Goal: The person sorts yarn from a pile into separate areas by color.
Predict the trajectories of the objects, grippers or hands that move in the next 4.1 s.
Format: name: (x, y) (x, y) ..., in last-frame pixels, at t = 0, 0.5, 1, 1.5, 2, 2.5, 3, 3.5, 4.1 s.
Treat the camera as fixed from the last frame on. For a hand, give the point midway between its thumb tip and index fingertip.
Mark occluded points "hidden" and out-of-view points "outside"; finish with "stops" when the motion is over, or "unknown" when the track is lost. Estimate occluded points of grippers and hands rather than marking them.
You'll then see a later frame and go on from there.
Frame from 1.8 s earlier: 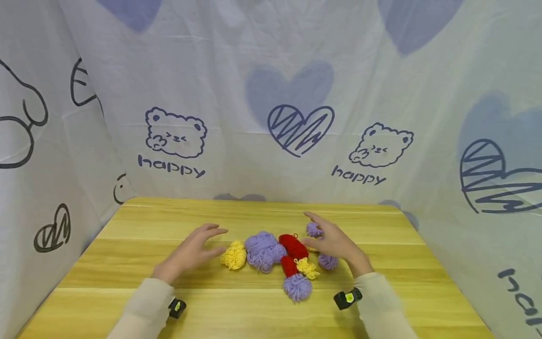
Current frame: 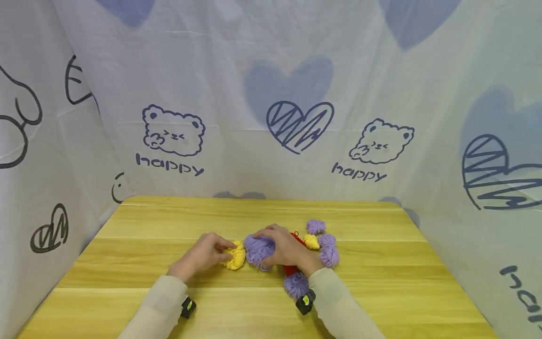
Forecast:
large purple yarn bundle: (261, 250) (260, 250) (261, 249) (260, 244) (266, 240) (277, 235) (287, 231) (299, 228) (312, 225)
right hand: (256, 247) (258, 246) (259, 245) (260, 241) (266, 236) (276, 232) (286, 229) (298, 226) (310, 223)

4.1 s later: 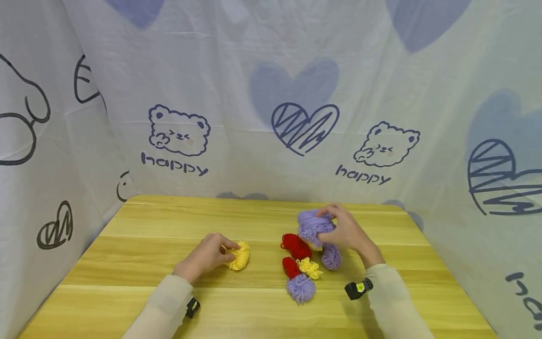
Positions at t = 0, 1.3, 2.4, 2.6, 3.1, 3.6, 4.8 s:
large purple yarn bundle: (316, 227) (347, 223) (374, 227) (379, 228) (387, 232) (390, 233) (397, 237)
right hand: (314, 225) (342, 221) (369, 223) (373, 225) (380, 229) (383, 229) (391, 232)

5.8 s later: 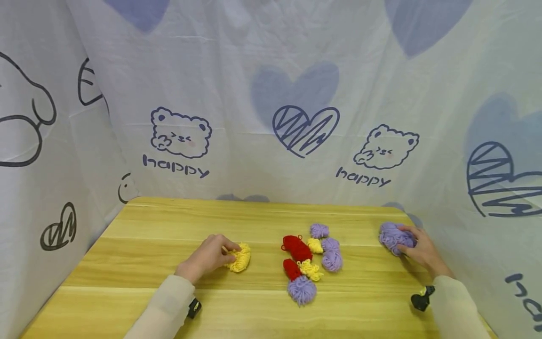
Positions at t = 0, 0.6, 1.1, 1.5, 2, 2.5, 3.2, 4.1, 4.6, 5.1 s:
right hand: (390, 235) (390, 229) (367, 215) (351, 217) (339, 223) (331, 231) (324, 244) (323, 252) stops

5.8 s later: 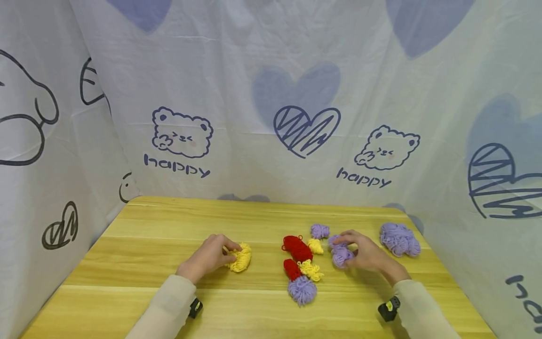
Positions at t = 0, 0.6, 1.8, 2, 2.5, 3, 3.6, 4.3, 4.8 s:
medium oblong purple yarn bundle: (340, 251) (345, 247) (361, 239) (362, 236) (367, 234) (372, 235) stops
right hand: (333, 251) (337, 246) (350, 237) (353, 235) (357, 234) (362, 234) (361, 235) (364, 234) (366, 234)

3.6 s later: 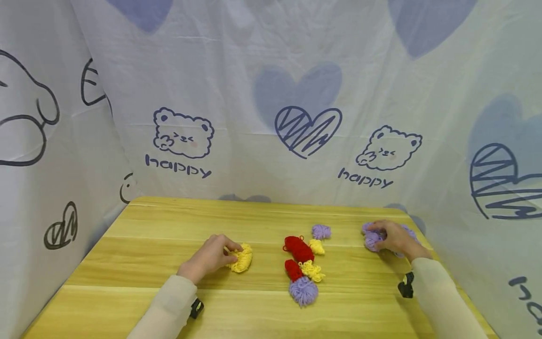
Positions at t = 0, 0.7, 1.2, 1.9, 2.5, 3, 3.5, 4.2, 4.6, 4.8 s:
large yellow yarn bundle: (240, 258) (241, 258) (241, 259) (240, 259) (239, 259) (228, 256) (210, 249) (184, 235) (176, 230) (173, 231)
left hand: (241, 251) (240, 250) (240, 250) (241, 250) (239, 249) (228, 246) (210, 240) (184, 229) (177, 226) (174, 225)

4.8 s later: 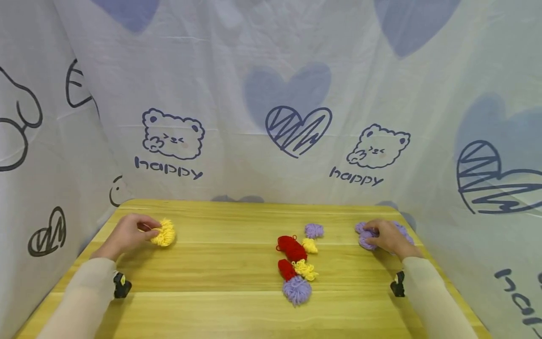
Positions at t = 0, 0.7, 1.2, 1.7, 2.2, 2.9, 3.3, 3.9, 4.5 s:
left hand: (165, 228) (160, 228) (160, 229) (181, 227) (224, 242) (270, 253) (287, 256) (302, 260) (305, 258)

